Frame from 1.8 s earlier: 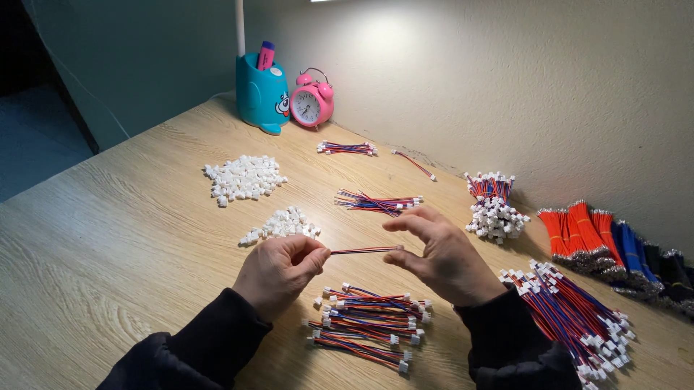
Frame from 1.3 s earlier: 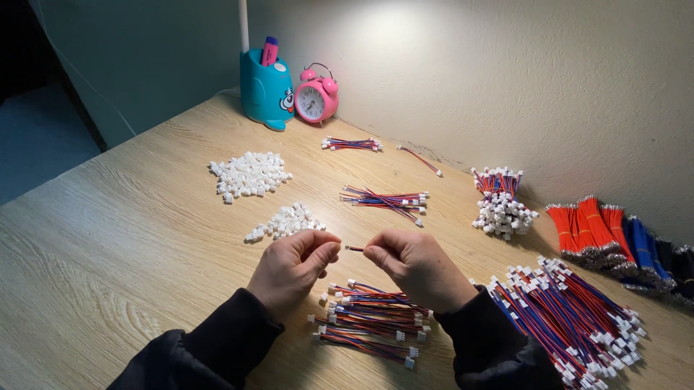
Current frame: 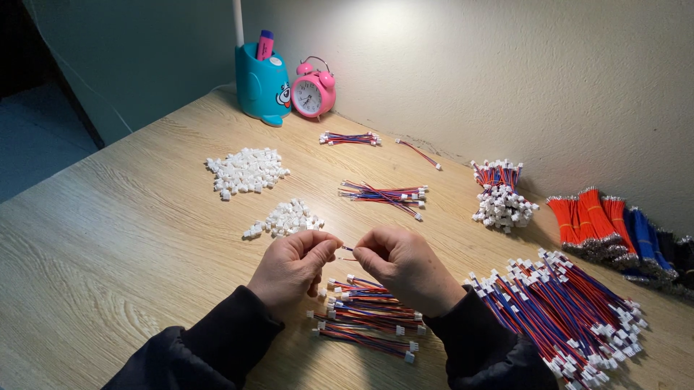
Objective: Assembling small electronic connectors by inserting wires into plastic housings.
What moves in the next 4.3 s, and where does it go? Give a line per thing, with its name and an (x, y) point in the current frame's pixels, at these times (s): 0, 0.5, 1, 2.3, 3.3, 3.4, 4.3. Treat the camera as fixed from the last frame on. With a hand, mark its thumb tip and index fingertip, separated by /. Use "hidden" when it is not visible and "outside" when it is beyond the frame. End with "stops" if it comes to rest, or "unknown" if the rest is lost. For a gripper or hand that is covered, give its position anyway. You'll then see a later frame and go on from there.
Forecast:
left hand: (333, 242)/(339, 248) (312, 223)/(315, 223) (302, 280)/(303, 272) (332, 255)/(342, 252) (336, 257)/(345, 255) (337, 257)/(344, 255) (329, 247)/(334, 248)
right hand: (359, 252)/(355, 255) (360, 253)/(357, 257) (360, 258)/(357, 261) (354, 258)/(355, 267) (353, 259)/(356, 268) (350, 261)/(353, 268) (336, 270)/(343, 267)

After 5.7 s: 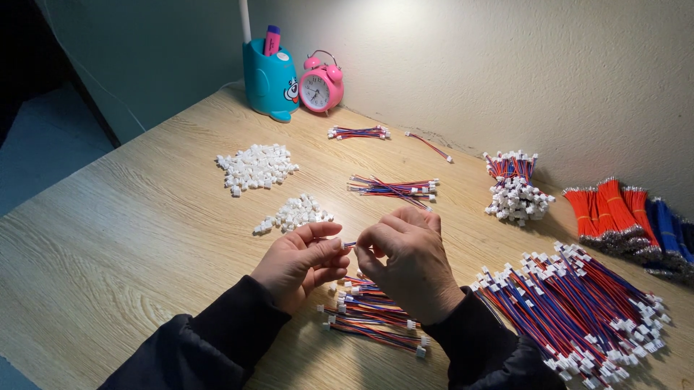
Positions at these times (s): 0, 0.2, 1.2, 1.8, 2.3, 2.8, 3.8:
red, blue and black wire cable: (400, 193) (400, 193) (400, 193) (386, 213) (383, 235) (365, 247) (363, 244)
left hand: (339, 243)/(337, 230) (339, 246)/(338, 231) (376, 319)/(382, 282) (375, 237)/(368, 201) (363, 238)/(366, 249) (362, 245)/(365, 253) (355, 240)/(356, 245)
right hand: (357, 245)/(364, 254) (354, 245)/(363, 255) (426, 209)/(427, 213) (405, 222)/(410, 209) (394, 239)/(397, 231) (367, 244)/(367, 245) (375, 245)/(373, 249)

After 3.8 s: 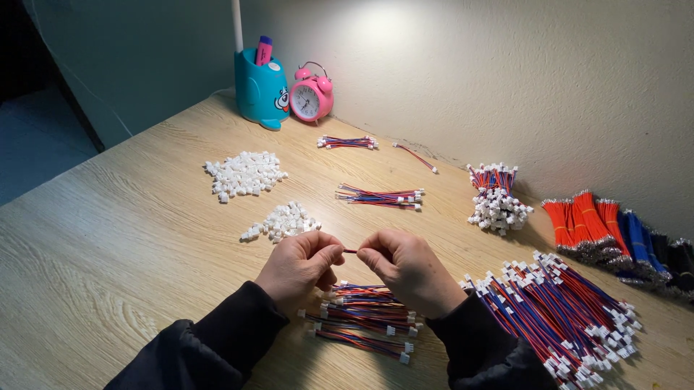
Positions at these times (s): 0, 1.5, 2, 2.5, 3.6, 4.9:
left hand: (343, 247)/(344, 252) (340, 244)/(344, 247) (343, 248)/(343, 257) (341, 244)/(340, 250) (309, 254)/(310, 249) (334, 256)/(337, 246)

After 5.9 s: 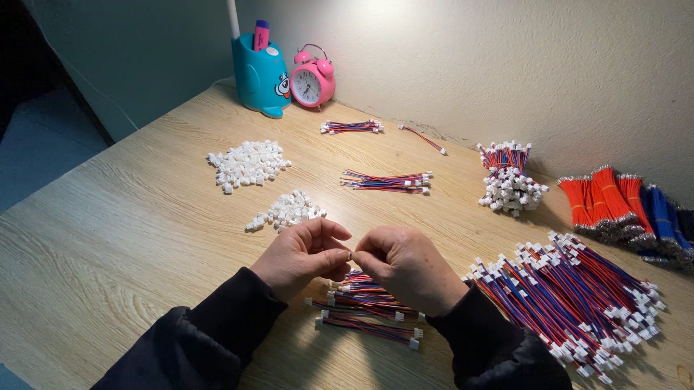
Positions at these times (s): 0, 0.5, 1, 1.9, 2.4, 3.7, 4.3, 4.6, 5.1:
red, blue and black wire cable: (352, 253) (350, 243) (352, 244) (350, 245) (376, 255) hidden hidden hidden hidden
red, blue and black wire cable: hidden hidden hidden hidden hidden (352, 238) (368, 229) (355, 238) (352, 236)
left hand: (350, 255)/(348, 239) (339, 243)/(339, 228) (338, 241)/(340, 226) (339, 244)/(341, 229) (340, 246)/(348, 241) (352, 242)/(346, 234) (334, 232)/(336, 234) (341, 239)/(344, 240) (342, 234)/(345, 228)
right hand: (357, 256)/(358, 261) (353, 253)/(352, 252) (360, 248)/(364, 253) (357, 248)/(358, 251) (396, 216)/(392, 212) (362, 248)/(365, 243) (406, 233)/(401, 234) (356, 241)/(355, 235) (363, 235)/(360, 243)

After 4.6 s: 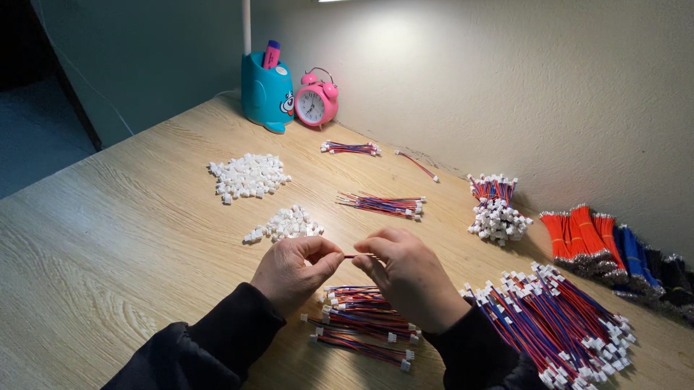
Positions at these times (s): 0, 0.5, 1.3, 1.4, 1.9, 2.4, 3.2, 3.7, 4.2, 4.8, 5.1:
left hand: (340, 255)/(342, 257) (341, 251)/(343, 245) (336, 245)/(338, 251) (335, 245)/(337, 251) (335, 244)/(337, 247) (316, 228)/(321, 226) (308, 247)/(315, 245) (313, 253)/(322, 249) (329, 269)/(321, 258) (337, 260)/(343, 256) (343, 259)/(343, 261)
right hand: (355, 258)/(354, 252) (361, 253)/(358, 261) (358, 253)/(365, 265) (359, 252)/(368, 267) (353, 255)/(352, 256) (359, 254)/(357, 258) (362, 257)/(358, 262) (362, 258)/(360, 263) (359, 260)/(358, 266) stops

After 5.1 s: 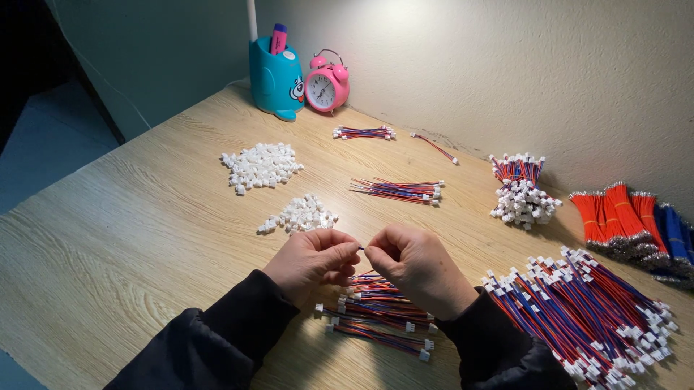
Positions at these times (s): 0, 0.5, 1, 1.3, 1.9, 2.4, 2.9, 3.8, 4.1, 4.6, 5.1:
small white connector housing: hidden hidden hidden hidden hidden (347, 235) (351, 242) (358, 252) (357, 253) (352, 240) (348, 240)
left hand: (357, 247)/(357, 249) (358, 247)/(361, 246) (358, 242)/(361, 242) (356, 238)/(360, 242) (353, 236)/(356, 231) (342, 233)/(349, 226) (345, 238)/(352, 234) (356, 247)/(353, 230) (355, 251)/(353, 233) (346, 239)/(347, 222) (345, 238)/(345, 223)
right hand: (370, 250)/(369, 254) (370, 247)/(368, 252) (370, 245)/(367, 252) (365, 242)/(365, 245) (371, 244)/(369, 247) (367, 246)/(366, 250) (366, 249)/(367, 253) (370, 256)/(373, 260) (369, 256)/(368, 261) (364, 244)/(356, 243) (367, 241)/(361, 238)

